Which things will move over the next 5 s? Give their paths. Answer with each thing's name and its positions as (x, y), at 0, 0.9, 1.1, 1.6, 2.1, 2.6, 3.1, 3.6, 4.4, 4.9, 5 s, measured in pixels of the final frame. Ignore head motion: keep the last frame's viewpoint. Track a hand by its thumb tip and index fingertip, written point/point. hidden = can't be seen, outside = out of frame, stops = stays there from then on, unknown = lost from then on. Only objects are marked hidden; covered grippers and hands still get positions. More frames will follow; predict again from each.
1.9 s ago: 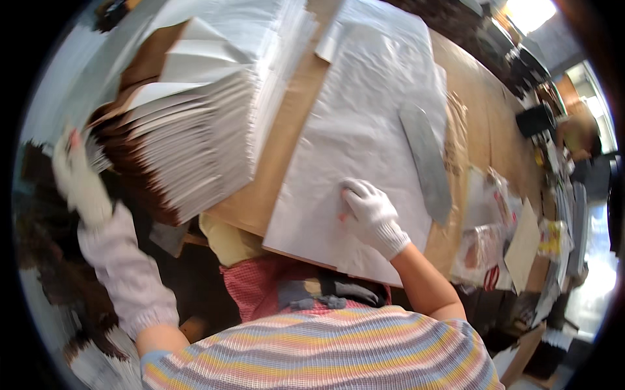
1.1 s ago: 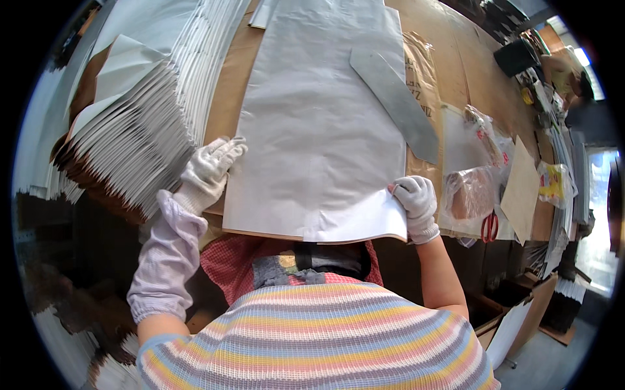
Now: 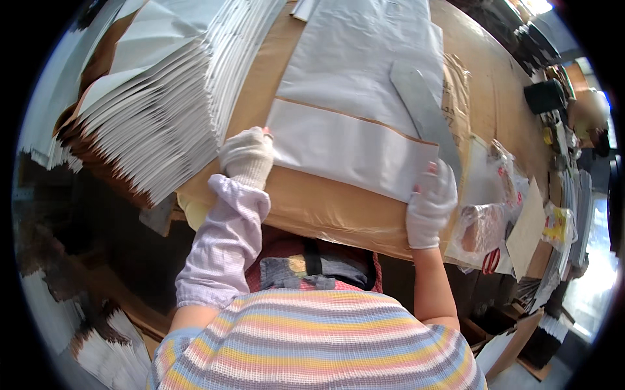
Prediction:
white paper bag with brown lining: (361, 102) (362, 105) (365, 100) (368, 103) (368, 115) (359, 127) (352, 132) (356, 133) (351, 131) (358, 111) (356, 110)
flat metal template plate: (425, 112) (425, 112) (425, 112) (425, 112) (425, 112) (425, 112) (425, 112) (425, 112) (421, 107) (335, 186) (336, 185)
left hand: (268, 130)/(255, 140) (301, 156)/(295, 104) (334, 129)/(314, 95) (316, 180)/(320, 127) (314, 153)/(325, 147) (374, 216)/(397, 200) (354, 153)/(360, 122) (261, 145)/(273, 133) (298, 202)/(303, 151) (314, 185)/(301, 143) (277, 190)/(254, 146)
right hand: (414, 184)/(435, 160) (393, 186)/(422, 155) (404, 197)/(427, 171) (357, 197)/(375, 169) (441, 243)/(449, 194) (451, 207)/(422, 174) (378, 205)/(397, 173) (362, 191)/(384, 157) (433, 145)/(454, 133) (405, 180)/(404, 176) (397, 182)/(397, 178)

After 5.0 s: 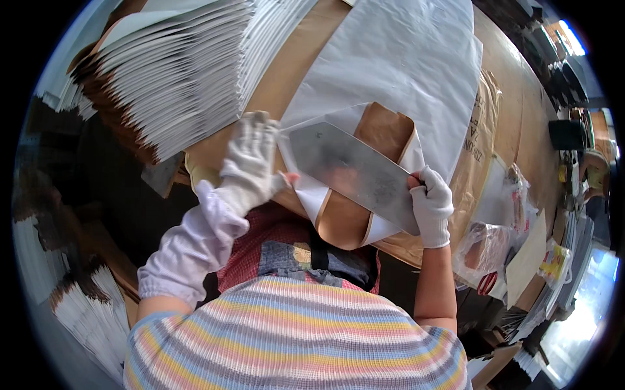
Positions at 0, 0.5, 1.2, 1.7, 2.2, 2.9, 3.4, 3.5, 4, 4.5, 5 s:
white paper bag with brown lining: (386, 102) (385, 101) (387, 118) (387, 116) (387, 104) (386, 110) (384, 99) (388, 97) (375, 117) (380, 120) (382, 108)
flat metal template plate: (352, 174) (351, 169) (354, 171) (357, 168) (367, 157) (358, 170) (347, 164) (369, 144) (448, 134) stops
left hand: (290, 168)/(275, 118) (298, 188)/(311, 158) (290, 184)/(307, 159) (296, 195)/(323, 167) (315, 164)/(314, 139) (327, 192)/(366, 156) (290, 143)/(281, 120) (287, 137)/(282, 120) (271, 126)/(273, 116) (276, 125)/(278, 109) (407, 182)/(412, 177)
right hand: (414, 183)/(415, 179) (403, 169)/(404, 164) (354, 195)/(375, 160) (393, 198)/(392, 182) (387, 203)/(407, 194) (368, 212)/(379, 176) (396, 178)/(420, 164) (426, 157)/(436, 155) (422, 212)/(423, 210) (423, 214)/(425, 209) (422, 219)/(422, 214)

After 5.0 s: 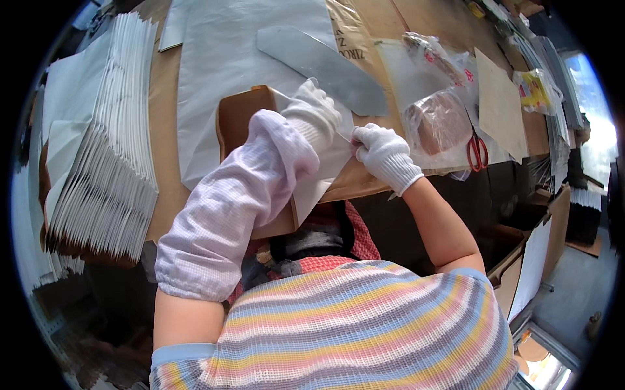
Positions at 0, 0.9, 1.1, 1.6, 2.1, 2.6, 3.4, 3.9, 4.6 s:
white paper bag with brown lining: (256, 93) (260, 103) (252, 91) (252, 66) (58, 103) (67, 121) stops
flat metal template plate: (324, 66) (324, 66) (324, 66) (324, 66) (324, 66) (324, 66) outside outside (279, 142)
bunch of flat white paper bags: hidden hidden hidden (83, 32) (83, 32) (83, 32) (83, 32) (106, 3) (213, 95)
left hand: (315, 131)/(319, 123) (315, 116)/(320, 112) (306, 113)/(316, 85) (196, 158)/(196, 156) unknown
right hand: (355, 149)/(355, 145) (367, 131)/(375, 129) (342, 141)/(342, 126) (348, 139)/(354, 135) (115, 88)/(109, 68) (244, 97)/(247, 71) (254, 10)/outside (257, 8)/(254, 5) (318, 196)/(306, 150)

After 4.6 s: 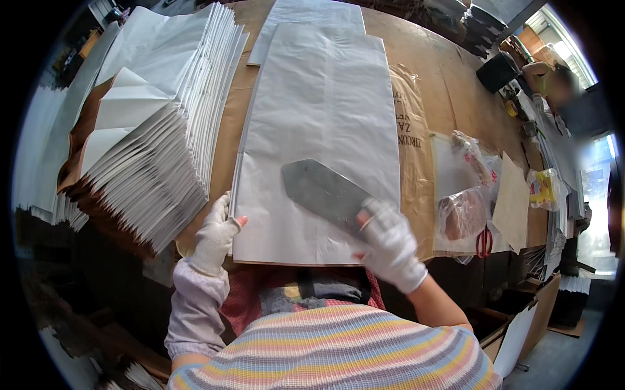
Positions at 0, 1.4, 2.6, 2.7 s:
flat metal template plate: (337, 200) (345, 128) stops
bunch of flat white paper bags: (317, 146) (330, 169) (314, 160) (313, 160)
left hand: (242, 212)/(232, 192) (246, 201)/(254, 183) (246, 187)/(238, 194) (246, 187)/(238, 194)
right hand: (357, 255)/(362, 216) (393, 206)/(401, 201) (394, 199)/(399, 201) (395, 200)/(400, 202)

